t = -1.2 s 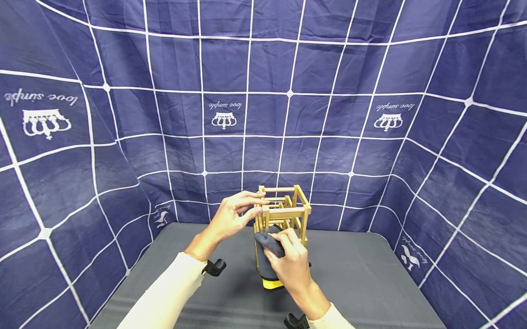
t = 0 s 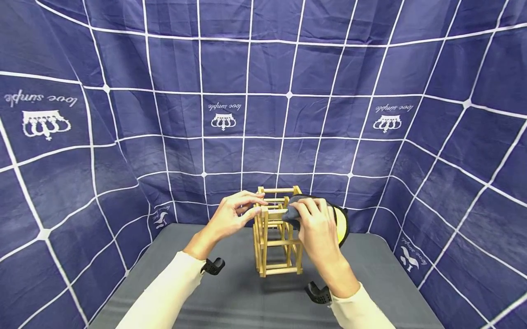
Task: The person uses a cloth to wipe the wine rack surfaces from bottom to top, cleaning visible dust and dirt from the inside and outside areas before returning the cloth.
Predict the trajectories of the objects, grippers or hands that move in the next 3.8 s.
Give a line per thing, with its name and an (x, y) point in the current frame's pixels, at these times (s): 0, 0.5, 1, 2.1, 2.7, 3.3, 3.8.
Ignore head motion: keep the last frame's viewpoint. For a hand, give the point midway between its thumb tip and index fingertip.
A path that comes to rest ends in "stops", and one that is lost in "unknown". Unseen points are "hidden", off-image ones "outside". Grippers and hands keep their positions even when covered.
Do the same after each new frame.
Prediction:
gray and yellow cloth: (317, 218) (311, 218) (303, 217) (339, 228) (373, 252) (389, 282) (379, 282)
left hand: (261, 209) (262, 210) (262, 209) (259, 209) (255, 210) (240, 222) (232, 237)
right hand: (293, 211) (286, 213) (271, 214) (336, 210) (363, 243) (373, 266) (370, 265)

